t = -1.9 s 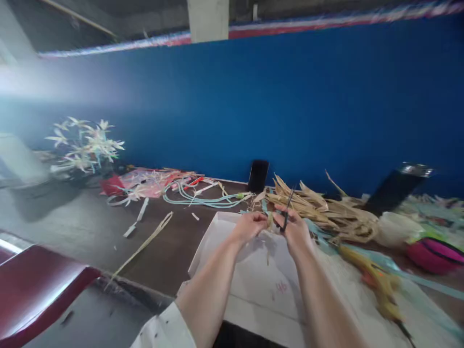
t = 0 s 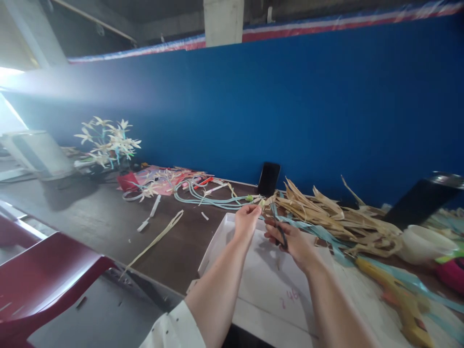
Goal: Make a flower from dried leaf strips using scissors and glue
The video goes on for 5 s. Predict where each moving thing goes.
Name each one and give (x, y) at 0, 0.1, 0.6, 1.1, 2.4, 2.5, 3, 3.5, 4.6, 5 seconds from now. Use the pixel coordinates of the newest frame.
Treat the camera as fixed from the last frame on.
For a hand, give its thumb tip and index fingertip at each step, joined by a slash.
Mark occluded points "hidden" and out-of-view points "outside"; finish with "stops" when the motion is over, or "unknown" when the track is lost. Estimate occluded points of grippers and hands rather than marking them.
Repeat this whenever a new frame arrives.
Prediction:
right hand: (268, 228)/(266, 223) (266, 232)/(263, 225) (267, 229)/(265, 224) (267, 230)/(264, 224) (269, 227)/(266, 227) (268, 226)/(266, 229) (270, 227)/(269, 236) (269, 228)/(264, 224) (264, 233)/(260, 230) (264, 233)/(261, 232)

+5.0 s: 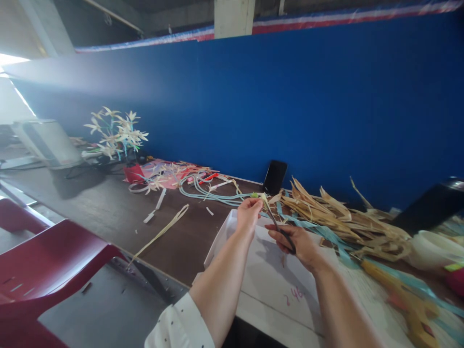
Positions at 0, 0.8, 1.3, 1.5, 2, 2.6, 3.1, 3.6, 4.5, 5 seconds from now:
small dried leaf piece: (264, 199) (265, 198) (267, 199) (269, 202) stops
left hand: (263, 201)/(262, 202) (267, 203)/(264, 203) (268, 204)/(264, 204) (272, 207)/(269, 207) (274, 209)/(270, 209) (275, 209)/(271, 210) (269, 203)/(269, 207) (270, 206)/(269, 209) stops

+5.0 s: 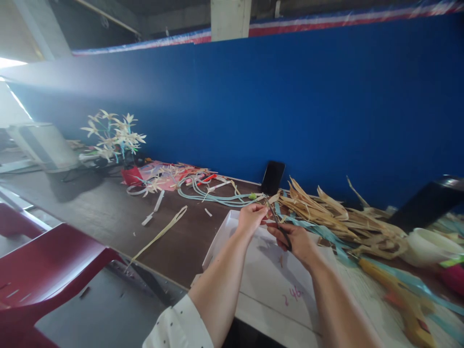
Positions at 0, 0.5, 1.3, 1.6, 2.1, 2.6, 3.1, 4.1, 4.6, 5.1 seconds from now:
black scissors: (281, 228) (280, 228) (300, 218) (298, 218) (279, 229) (279, 229) (278, 229) (294, 219) (297, 218) (293, 219)
small dried leaf piece: (269, 205) (267, 205) (281, 217) (280, 217) (267, 203) (264, 202) (264, 202) (277, 217) stops
left hand: (269, 208)/(269, 210) (267, 207)/(268, 208) (280, 217)/(278, 219) (277, 210)/(274, 214) (266, 202)/(264, 207) (264, 201)/(263, 206) (264, 201)/(263, 206) (276, 211)/(273, 214) (274, 205)/(274, 212) (274, 211)/(271, 215)
right hand: (270, 230)/(268, 233) (270, 231)/(267, 224) (285, 219)/(289, 209) (285, 219)/(285, 209) (273, 229)/(266, 226) (271, 230)/(265, 228) (271, 230)/(265, 229) (282, 220)/(282, 210) (283, 220)/(286, 211) (279, 222)/(280, 212)

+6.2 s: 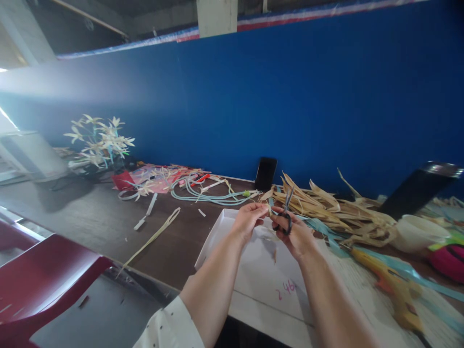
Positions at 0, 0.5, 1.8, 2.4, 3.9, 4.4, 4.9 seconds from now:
black scissors: (286, 213) (285, 214) (275, 225) (275, 225) (274, 225) (274, 225) (277, 219)
small dried leaf piece: (270, 212) (270, 209) (262, 201) stops
right hand: (273, 216)/(273, 208) (276, 215)/(275, 213) (264, 225)/(262, 216) (264, 225)/(262, 220) (263, 225)/(261, 219) (263, 227)/(261, 221) (267, 219)/(265, 216)

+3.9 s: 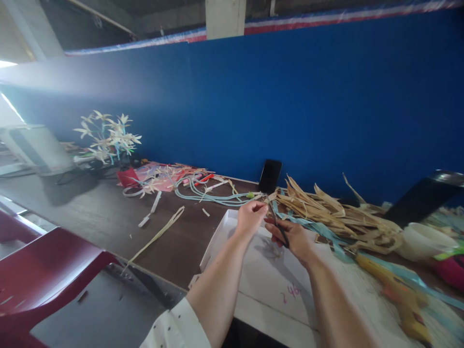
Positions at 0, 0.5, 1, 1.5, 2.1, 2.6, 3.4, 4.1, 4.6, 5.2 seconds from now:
black scissors: (279, 227) (279, 227) (283, 221) (287, 223) (340, 223) (333, 222) (326, 219) (302, 215) (300, 215) (298, 216)
small dried leaf piece: (267, 202) (267, 202) (269, 201) (270, 200) (279, 226) hidden hidden hidden hidden hidden
small dried leaf piece: hidden hidden hidden hidden (287, 230) (287, 230) (287, 224) (285, 219) (284, 217) (277, 213)
left hand: (266, 207)/(267, 209) (267, 207)/(267, 209) (267, 207)/(268, 209) (268, 207)/(270, 206) (276, 226)/(276, 227) (282, 229)/(282, 230) (283, 229)/(282, 228) (282, 220)/(280, 220) (282, 218)/(280, 219) (275, 212)/(275, 212)
right hand: (268, 227)/(266, 221) (268, 229)/(266, 223) (273, 221)/(270, 218) (276, 218)/(276, 216) (331, 210)/(332, 216) (326, 209)/(325, 216) (315, 208)/(315, 212) (288, 216)/(291, 206) (285, 217)/(289, 206) (282, 217)/(286, 208)

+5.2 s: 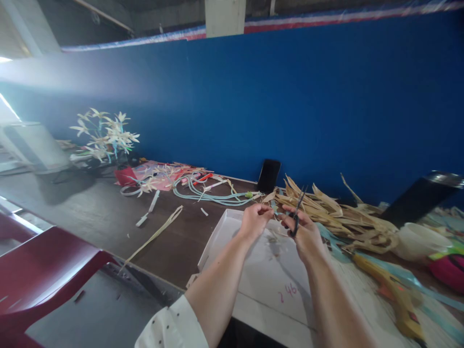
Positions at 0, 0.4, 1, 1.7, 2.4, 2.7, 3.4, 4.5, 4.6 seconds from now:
black scissors: (296, 216) (278, 227) (277, 226) (278, 225) (278, 224) (276, 226) (294, 215) (276, 227) (276, 227)
small dried leaf piece: (276, 213) (266, 199) (266, 199) (266, 199) (265, 199) (264, 199) (277, 217) (259, 199) (260, 199)
left hand: (274, 211)/(273, 211) (264, 205)/(265, 205) (266, 206)/(267, 207) (267, 205)/(266, 208) (265, 204)/(265, 205) (263, 204)/(264, 206) (276, 218)/(273, 219) (260, 200)/(260, 204) (261, 200)/(261, 204)
right hand: (280, 217)/(284, 207) (267, 231)/(265, 222) (267, 226)/(264, 220) (268, 226)/(264, 220) (268, 224)/(266, 218) (267, 226)/(263, 223) (281, 216)/(282, 207) (266, 228)/(260, 223) (266, 228)/(261, 223)

